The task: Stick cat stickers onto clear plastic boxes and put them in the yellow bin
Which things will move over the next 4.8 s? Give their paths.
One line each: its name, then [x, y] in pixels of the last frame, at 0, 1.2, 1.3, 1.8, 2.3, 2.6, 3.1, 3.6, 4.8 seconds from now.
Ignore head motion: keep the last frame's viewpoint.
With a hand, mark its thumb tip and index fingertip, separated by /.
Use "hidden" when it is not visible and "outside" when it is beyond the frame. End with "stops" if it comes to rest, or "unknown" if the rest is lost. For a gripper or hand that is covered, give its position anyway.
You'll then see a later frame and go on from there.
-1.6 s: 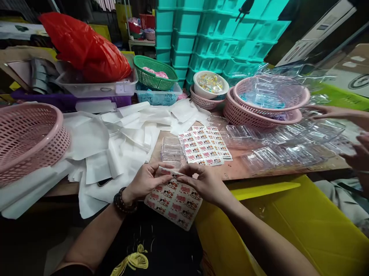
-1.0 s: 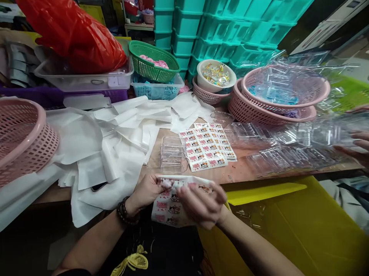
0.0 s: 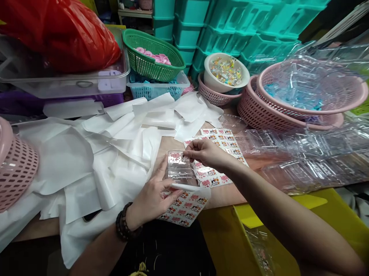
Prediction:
cat sticker sheet: [186, 205] [183, 229] [183, 230] [191, 258] outside outside [189, 259] [187, 214] [187, 211]
cat sticker: hidden hidden hidden hidden hidden hidden [244, 181] [181, 165] [181, 165]
left hand: [180, 191]/[181, 190] [180, 222]/[174, 211] [173, 217]/[167, 213] [192, 245]/[179, 241] [188, 245]/[182, 234] [182, 241]/[178, 237] [178, 227]/[176, 224] [179, 197]/[178, 199] [176, 200]/[176, 200]
right hand: [178, 152]/[188, 156] [200, 226]/[200, 222] [206, 226]/[206, 224] [211, 245]/[212, 242] [218, 238]/[204, 230] [208, 236]/[203, 245] [246, 194]/[251, 180] [185, 161]/[188, 131] [182, 161]/[191, 164]

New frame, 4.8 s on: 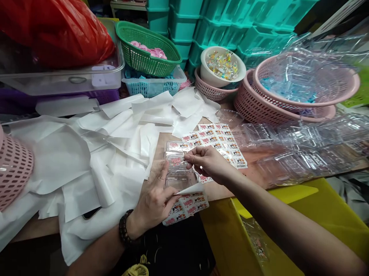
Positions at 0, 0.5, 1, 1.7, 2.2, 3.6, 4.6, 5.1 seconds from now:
cat sticker sheet: [186, 205] [185, 204] [183, 207] [157, 265] [179, 253] [189, 211] [196, 203] [197, 203]
bunch of clear plastic boxes: [179, 163] [179, 163] [179, 163] [176, 154] [178, 156] stops
cat sticker: hidden hidden hidden hidden hidden [193, 184] [188, 172] [188, 172]
left hand: [175, 194]/[175, 194] [174, 190]/[176, 192] [172, 191]/[175, 193] [150, 253]/[150, 250] [171, 248]/[171, 222] [180, 209]/[177, 205] [183, 202]/[182, 204] [184, 202]/[178, 206]
right hand: [180, 156]/[189, 159] [176, 158]/[186, 162] [192, 180]/[196, 183] [178, 192]/[172, 189] [183, 238]/[183, 241] [215, 194]/[215, 195] [190, 170]/[201, 174] [191, 168]/[200, 174]

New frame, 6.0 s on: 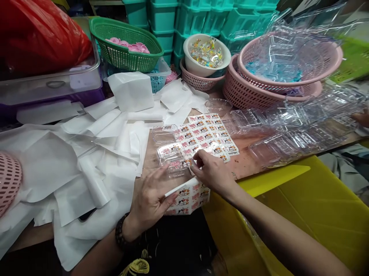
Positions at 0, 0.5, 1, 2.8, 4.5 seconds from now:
cat sticker sheet: [187, 199] [178, 213] [174, 207] [226, 232] [195, 213]
bunch of clear plastic boxes: [172, 152] [173, 137] [167, 130] hidden hidden
left hand: [173, 192]/[178, 185] [158, 201]/[157, 211] [159, 194]/[162, 195] [229, 229]/[204, 212] [184, 199]/[178, 200]
right hand: [194, 164]/[196, 163] [184, 133]/[185, 138] [176, 134]/[182, 132] [307, 239]/[309, 244] [185, 185]/[176, 179]

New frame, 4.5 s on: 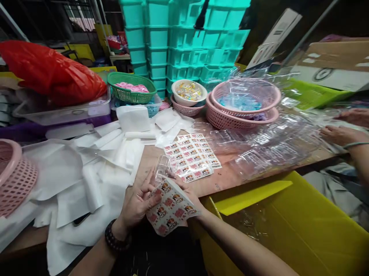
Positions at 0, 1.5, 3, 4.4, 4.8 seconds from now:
cat sticker sheet: [171, 207] [163, 212] [164, 207] [154, 216] [148, 228]
clear plastic box: [163, 169] [147, 178] [147, 178] [152, 163] [151, 170]
left hand: [161, 194]/[159, 198] [150, 211]/[151, 213] [153, 208]/[152, 211] [139, 218]/[143, 220] [144, 223]/[141, 219]
right hand: [165, 186]/[160, 184] [145, 170]/[155, 169] [149, 173]/[152, 172] [158, 165]/[157, 171] [145, 198]/[148, 190]

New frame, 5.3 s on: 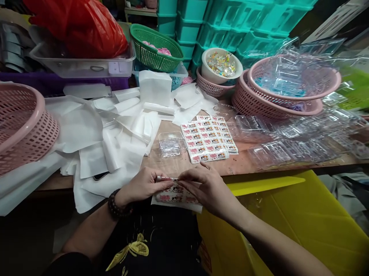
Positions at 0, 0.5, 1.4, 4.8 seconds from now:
cat sticker sheet: [176, 196] [181, 191] [180, 168] hidden
left hand: [173, 183]/[169, 190] [174, 173]/[178, 179] [168, 171]/[168, 172] unknown
right hand: [179, 182]/[179, 181] [182, 183]/[178, 185] [175, 142]/[181, 144] unknown

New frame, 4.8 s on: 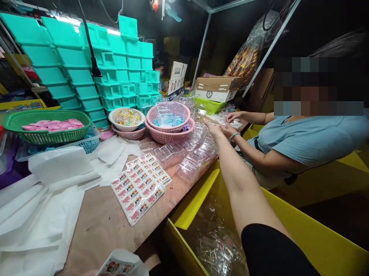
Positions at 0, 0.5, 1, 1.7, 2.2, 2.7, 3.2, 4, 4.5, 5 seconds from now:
cat sticker sheet: hidden hidden [91, 252] outside outside outside outside outside outside outside
clear plastic box: hidden hidden [122, 197] [100, 219] stops

